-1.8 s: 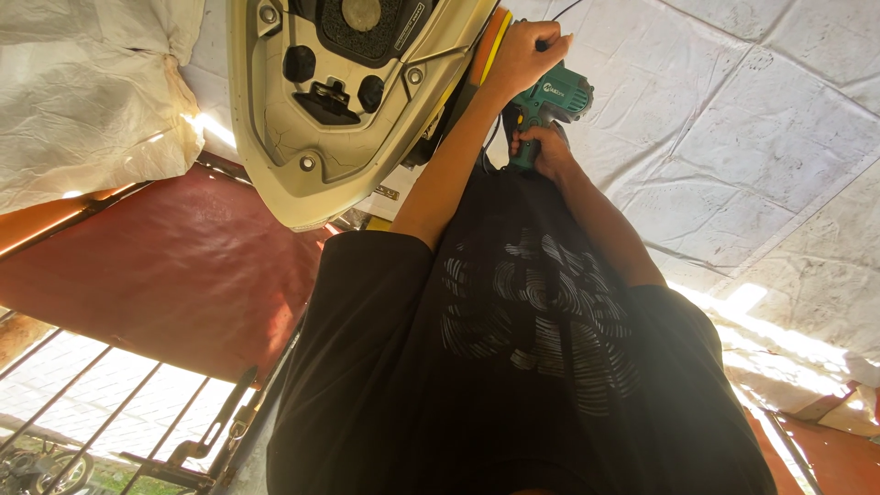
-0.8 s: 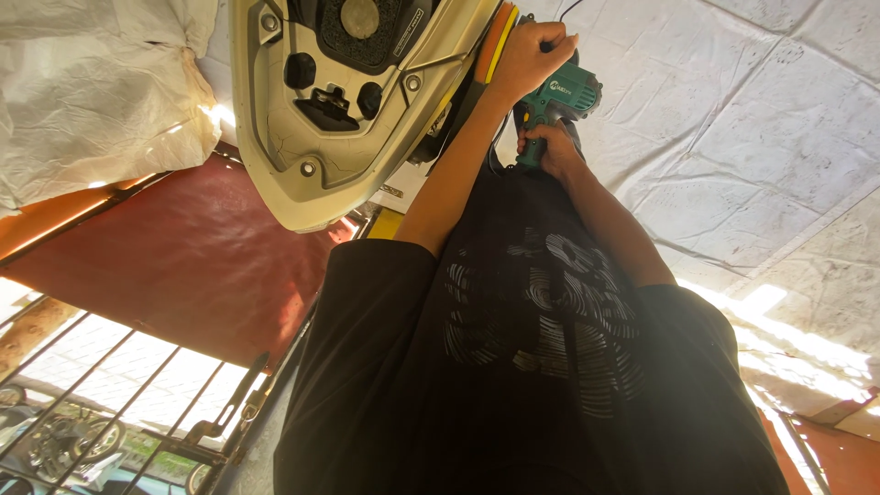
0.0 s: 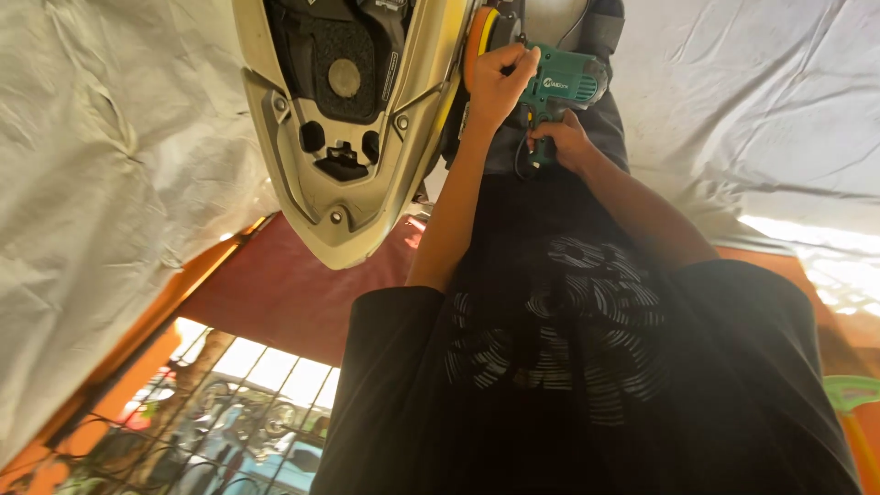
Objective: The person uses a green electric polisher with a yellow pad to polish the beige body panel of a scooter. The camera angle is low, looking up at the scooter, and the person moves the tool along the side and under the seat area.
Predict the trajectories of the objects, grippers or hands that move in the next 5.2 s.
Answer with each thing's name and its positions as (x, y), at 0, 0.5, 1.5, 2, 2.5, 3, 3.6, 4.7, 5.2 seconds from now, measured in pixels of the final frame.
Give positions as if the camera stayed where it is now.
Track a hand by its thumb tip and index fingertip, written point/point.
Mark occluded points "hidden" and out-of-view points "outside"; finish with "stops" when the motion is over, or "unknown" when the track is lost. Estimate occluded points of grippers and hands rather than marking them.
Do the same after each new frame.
left hand: (536, 54)/(517, 82) (531, 59)/(524, 80) (537, 60)/(526, 83) (533, 62)/(523, 86) (530, 63)/(522, 88) (526, 65)/(520, 88) (522, 64)/(517, 87) stops
right hand: (535, 134)/(530, 120) (531, 138)/(531, 125) (532, 140)/(531, 132) (529, 142)/(529, 132) (528, 143)/(528, 137) (526, 145)/(525, 139) (527, 144)/(526, 135) stops

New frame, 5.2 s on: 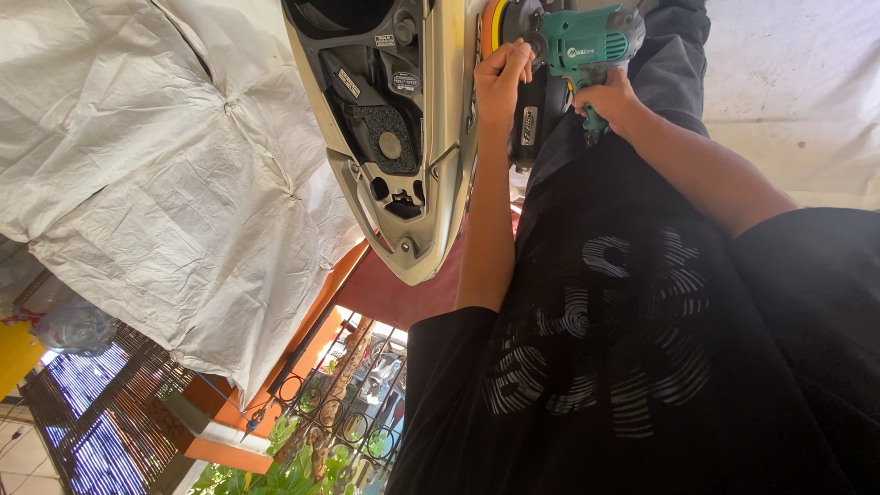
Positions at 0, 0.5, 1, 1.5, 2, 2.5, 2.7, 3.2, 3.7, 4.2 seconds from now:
green electric polisher with yellow-orange pad: (564, 49) (562, 50) (563, 49) (565, 53) (568, 56) (569, 60) (584, 94) (637, 142) (668, 77) (650, 53)
left hand: (524, 48)/(523, 75) (520, 49)/(520, 76) (521, 49)/(522, 76) (523, 52)/(523, 78) (529, 50)/(527, 78) (546, 63)/(543, 81) (569, 128)/(565, 122) (608, 214)/(608, 198) (610, 143)/(613, 137) (604, 96)/(603, 87)
right hand: (578, 102)/(575, 87) (579, 102)/(575, 88) (580, 100)/(575, 87) (580, 102)/(578, 85) (582, 103)/(588, 82) (588, 100)/(580, 89) (596, 123)/(586, 92) (646, 148)/(656, 118) (698, 89)/(697, 73) (690, 73)/(679, 45)

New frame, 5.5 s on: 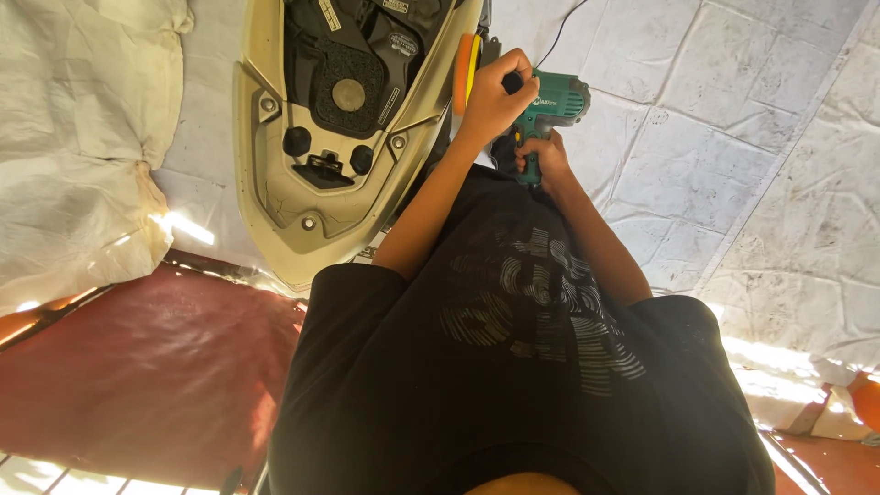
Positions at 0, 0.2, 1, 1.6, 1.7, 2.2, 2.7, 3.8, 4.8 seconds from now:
left hand: (535, 85)/(527, 88) (535, 82)/(525, 87) (546, 74)/(528, 86) (546, 76)/(531, 87) (545, 74)/(530, 85) (548, 73)/(532, 86) (553, 78)/(539, 86) (555, 80)/(541, 90) (557, 83)/(545, 93)

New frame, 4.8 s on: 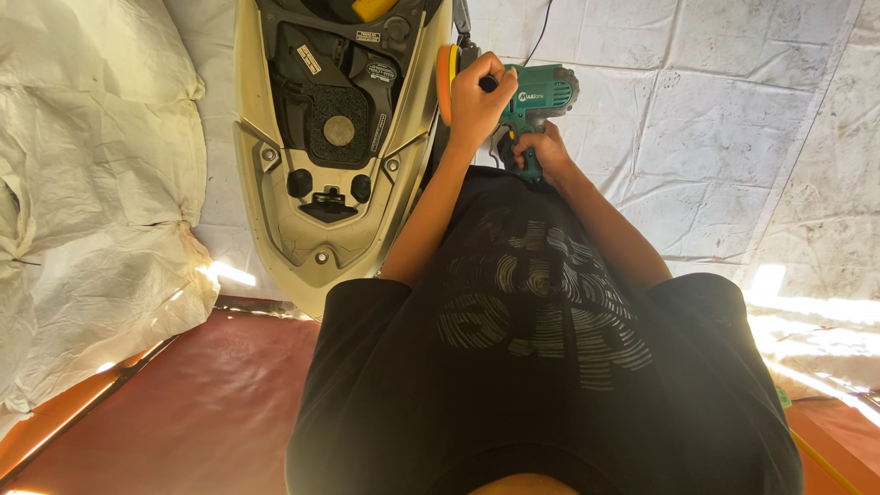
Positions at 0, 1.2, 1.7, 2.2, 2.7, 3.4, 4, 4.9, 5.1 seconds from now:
green electric polisher with yellow-orange pad: (517, 95) (522, 100) (534, 95) (535, 95) (536, 89) (538, 90) (538, 82) stops
left hand: (514, 75)/(504, 88) (520, 83)/(504, 99) (524, 73)/(513, 87) (526, 72)/(515, 88) (526, 72)/(515, 87) (530, 69)/(519, 84) (532, 60)/(520, 76) stops
right hand: (522, 146)/(517, 135) (523, 153)/(522, 140) (523, 152)/(523, 141) (529, 150)/(530, 141) (528, 148)/(529, 142) (529, 142)/(531, 137) (531, 136)/(533, 132) stops

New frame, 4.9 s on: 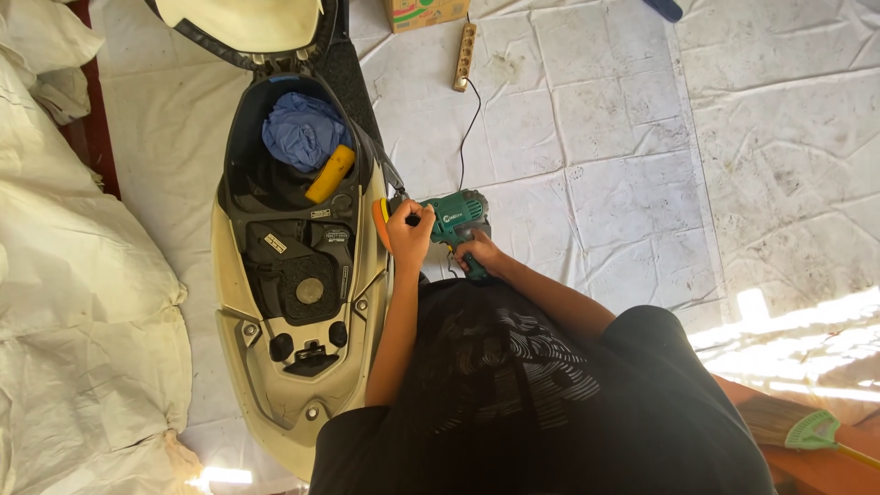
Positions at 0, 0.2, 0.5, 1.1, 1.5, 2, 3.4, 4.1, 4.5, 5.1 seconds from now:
right hand: (455, 255)/(458, 253) (456, 254)/(459, 252) (455, 254)/(459, 255) (456, 253)/(460, 257) (455, 253)/(459, 257) (455, 251)/(459, 254) (448, 262)/(450, 260) (449, 259)/(438, 255) stops

